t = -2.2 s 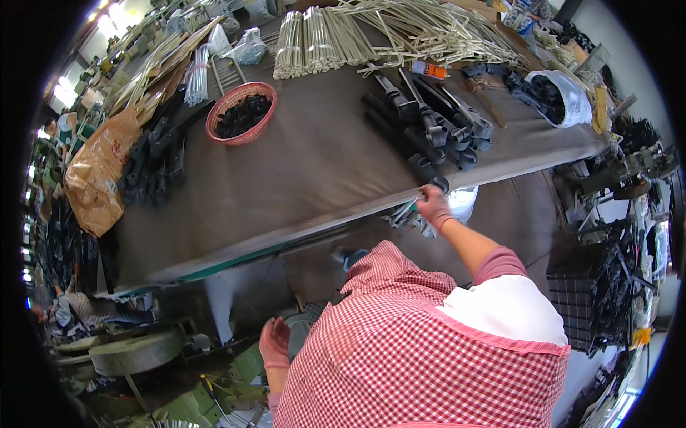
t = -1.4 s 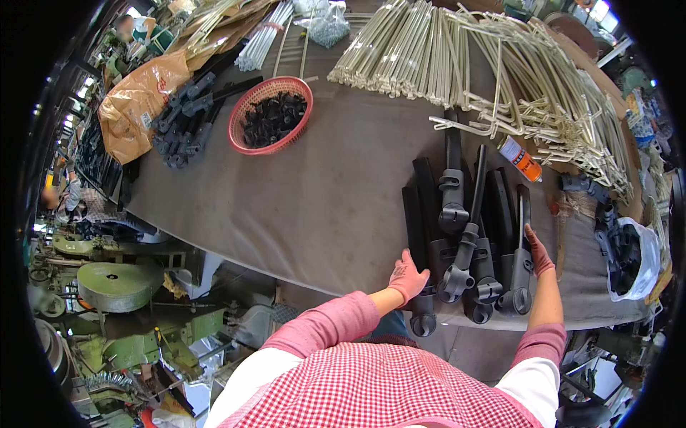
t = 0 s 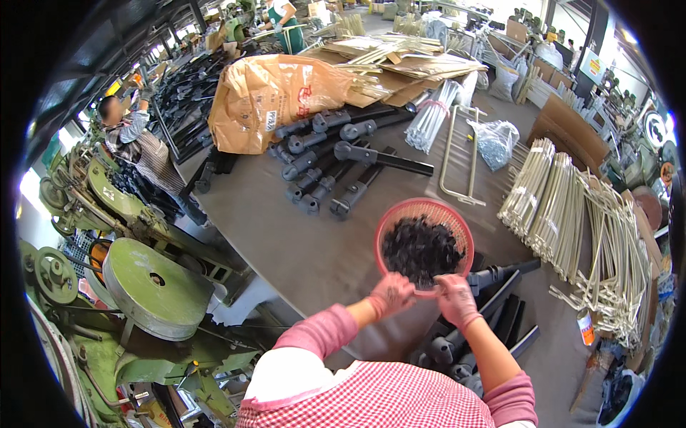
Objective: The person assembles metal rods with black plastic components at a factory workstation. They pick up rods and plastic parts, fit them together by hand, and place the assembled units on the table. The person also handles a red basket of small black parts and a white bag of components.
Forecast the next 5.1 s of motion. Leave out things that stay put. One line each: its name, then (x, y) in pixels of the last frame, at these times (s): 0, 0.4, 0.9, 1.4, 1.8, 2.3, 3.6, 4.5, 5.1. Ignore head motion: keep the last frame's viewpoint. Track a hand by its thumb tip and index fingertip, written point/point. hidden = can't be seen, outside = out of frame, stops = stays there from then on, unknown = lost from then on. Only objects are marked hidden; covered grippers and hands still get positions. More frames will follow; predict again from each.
red plastic basket of small black parts: (423, 246) (401, 272) (397, 281) (391, 285) stops
small black plastic lever: hidden hidden hidden hidden (383, 281) (385, 300) (375, 319) (386, 301) (382, 327)
left hand: (410, 298)/(406, 291) (368, 280)/(370, 276) (377, 271)/(382, 258) (373, 276)/(370, 265) (377, 279)/(374, 273) (386, 280)/(389, 277) (387, 303)/(394, 293) (393, 282)/(400, 283) (378, 314)/(380, 315)
right hand: (441, 291)/(441, 284) (394, 312)/(403, 306) (359, 320)/(362, 315) (378, 322)/(380, 302) (377, 294)/(376, 288) (394, 285)/(392, 293) (406, 312)/(403, 307) (413, 297)/(405, 292) (389, 320)/(386, 313)

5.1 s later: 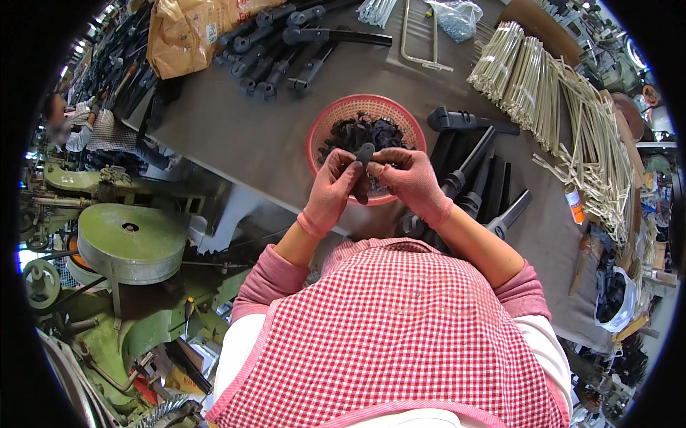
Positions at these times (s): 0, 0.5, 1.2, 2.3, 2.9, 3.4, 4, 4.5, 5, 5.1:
small black plastic lever: (364, 156) (310, 189) hidden (309, 185) stops
small black plastic lever: hidden hidden hidden (390, 160) (368, 147) (383, 154) (366, 182) (336, 191) stops
handful of small metal springs: hidden hidden (413, 165) (420, 155) (430, 155) (421, 172) (396, 191) (384, 184) (408, 181) (415, 179)
left hand: (357, 163)/(360, 165) (316, 197)/(309, 190) (357, 140)/(359, 136) (388, 139)/(393, 144) (374, 145)/(381, 150) (369, 158)/(378, 159) (358, 185)/(366, 185) (329, 193)/(335, 192) (360, 159)/(356, 156) (358, 155)/(355, 155)
right hand: (371, 168)/(366, 163) (379, 192)/(381, 201) (413, 164)/(409, 165) (401, 154)/(399, 148) (410, 149)/(410, 146) (393, 169)/(392, 163) (375, 192)/(372, 185) (365, 188)/(366, 192) (410, 157)/(400, 169) (413, 162)/(405, 166)

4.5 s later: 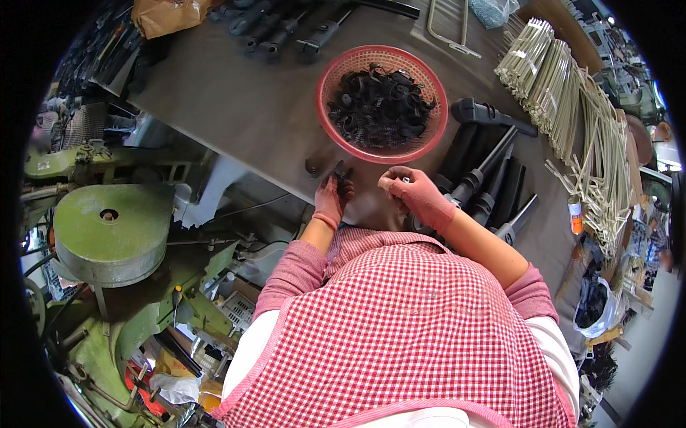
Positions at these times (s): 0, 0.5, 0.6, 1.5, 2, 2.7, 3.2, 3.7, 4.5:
small black plastic lever: hidden hidden hidden (419, 154) (413, 157) (419, 146) (414, 152) (426, 159) (402, 180)
handful of small metal springs: (404, 180) (432, 181) (438, 178) (431, 167) (443, 177) (466, 178) (463, 178) (467, 193) (438, 199)
left hand: (333, 174)/(339, 173) (371, 140)/(366, 135) (369, 135)/(364, 133) (426, 173)/(425, 167) (418, 177)/(421, 169) (414, 158)/(426, 152) (400, 165)/(407, 158) (412, 170)/(419, 166) (388, 189)/(396, 173)
right hand: (383, 183)/(381, 185) (438, 154)/(425, 166) (439, 160)/(430, 163) (439, 158)/(427, 160) (430, 189)/(421, 181) (439, 176)/(438, 166) (443, 171)/(437, 166) (452, 172)/(450, 159) (417, 203)/(408, 189)

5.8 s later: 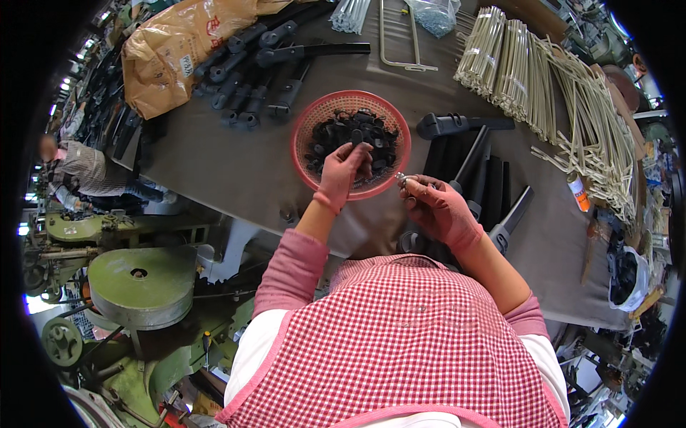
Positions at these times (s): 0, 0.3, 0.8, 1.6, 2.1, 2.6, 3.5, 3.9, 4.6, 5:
small black plastic lever: (357, 140) (351, 172) (358, 170) (358, 194) (361, 227) hidden hidden hidden (343, 217) (343, 217)
small black plastic lever: hidden hidden hidden hidden hidden hidden (326, 150) (323, 165) (315, 207) (281, 206)
handful of small metal springs: (403, 181) (385, 191) (402, 184) (393, 195) hidden hidden hidden hidden hidden hidden
left hand: (363, 149)/(369, 148) (368, 185)/(377, 174) (370, 187)/(371, 192) (346, 203)/(348, 204) (341, 238)/(337, 229) (333, 176)/(332, 172) (330, 153)/(335, 150) (323, 175)/(328, 168) (314, 214)/(316, 210) (288, 210)/(281, 207)
right hand: (415, 182)/(405, 182) (398, 188)/(385, 194) (401, 189)/(402, 185) (367, 196)/(367, 195) (359, 239)/(365, 226) (356, 227)/(354, 216) (364, 161)/(361, 162) (346, 178)/(341, 173) (355, 216)/(350, 213) (374, 206)/(371, 204)

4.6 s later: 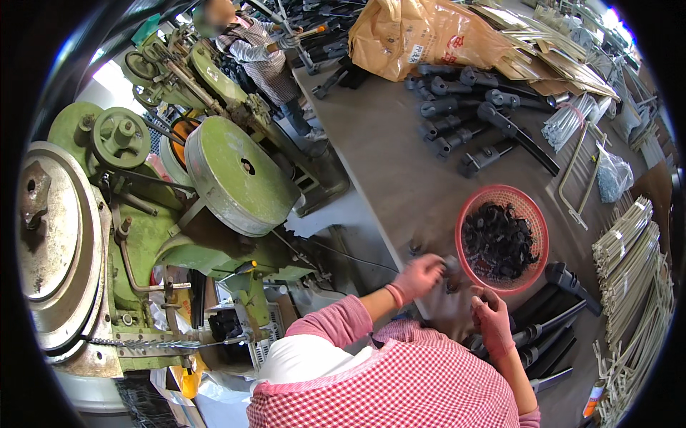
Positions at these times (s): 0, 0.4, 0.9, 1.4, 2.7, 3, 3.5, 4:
small black plastic lever: (450, 264) (412, 234) stops
small black plastic lever: hidden hidden hidden hidden (523, 254) (518, 248) (518, 260) (509, 260)
handful of small metal springs: hidden hidden hidden (509, 294) (529, 272) (523, 275) (519, 280) hidden
left hand: (441, 267)/(443, 265) (411, 241)/(408, 234) (499, 238)/(506, 221) (506, 239)/(509, 234) (522, 270)/(529, 262) (517, 265)/(519, 261) (518, 276)/(518, 275) (504, 274)/(505, 273)
right hand: (475, 298)/(470, 292) (486, 300)/(483, 296) (490, 291)/(486, 288) (513, 292)/(510, 287) (538, 273)/(526, 277) (522, 282)/(513, 280) (516, 286)/(513, 290) (511, 283)/(504, 277)

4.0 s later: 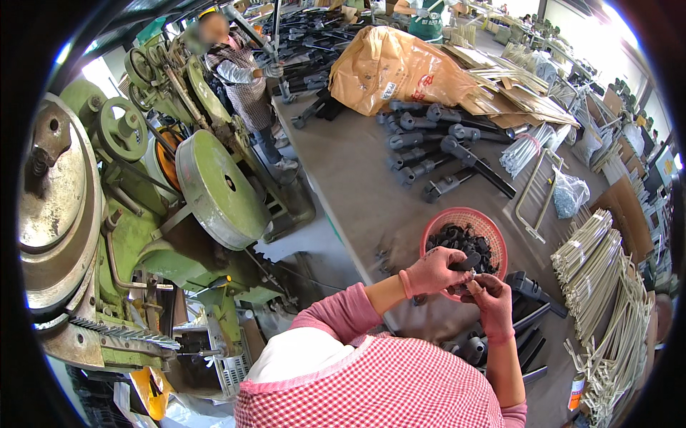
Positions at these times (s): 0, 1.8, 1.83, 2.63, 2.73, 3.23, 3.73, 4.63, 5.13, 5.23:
small black plastic lever: (471, 262) (463, 263) (464, 263) (458, 290) (445, 298) (422, 313) (432, 315) stops
left hand: (468, 275)/(468, 275) (466, 269)/(462, 277) (465, 269)/(463, 277) (443, 295)/(445, 295) (435, 302)/(436, 303) (414, 317)/(420, 314) (465, 274)/(473, 262) (460, 240)/(454, 239) (458, 239)/(460, 247) (457, 240)/(458, 250)
right hand: (474, 280)/(467, 277) (470, 288)/(469, 283) (469, 288)/(469, 282) (466, 298)/(460, 292) (452, 309)/(447, 303) (419, 327)/(420, 323) (428, 325)/(429, 320) (478, 283)/(475, 280) (488, 283)/(485, 278) (490, 283)/(487, 278)

